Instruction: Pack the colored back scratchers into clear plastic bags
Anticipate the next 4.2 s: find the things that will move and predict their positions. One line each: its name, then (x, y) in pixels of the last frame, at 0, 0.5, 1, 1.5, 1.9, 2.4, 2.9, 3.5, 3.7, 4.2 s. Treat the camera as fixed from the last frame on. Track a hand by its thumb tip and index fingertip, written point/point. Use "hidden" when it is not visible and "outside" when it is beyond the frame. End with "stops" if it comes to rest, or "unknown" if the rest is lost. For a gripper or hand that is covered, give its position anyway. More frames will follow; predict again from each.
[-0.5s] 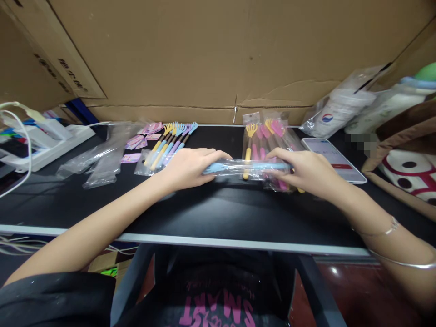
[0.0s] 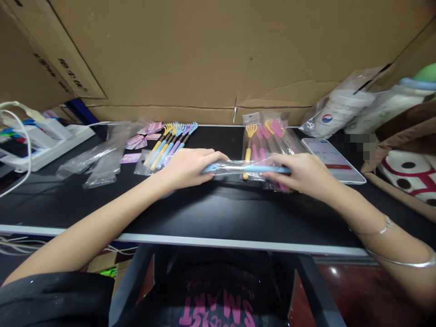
clear plastic bag: (227, 170) (228, 172) (229, 173) (229, 175) (230, 175) (231, 164) (236, 166) (239, 172) (239, 172) (254, 159)
left hand: (210, 170)/(224, 161) (213, 173)/(228, 165) (213, 173)/(227, 167) (215, 175)/(228, 169) (215, 174)/(228, 168) (210, 167)/(224, 157) (211, 169)/(225, 159) (217, 178)/(233, 164) (216, 177)/(233, 164) (216, 172)/(228, 158)
right hand: (264, 171)/(268, 167) (261, 175)/(263, 171) (261, 175)/(262, 172) (261, 177)/(262, 175) (260, 178)/(263, 177) (266, 168)/(262, 165) (269, 160)/(258, 161) (262, 171)/(252, 166) (262, 171)/(251, 168) (277, 151)/(274, 153)

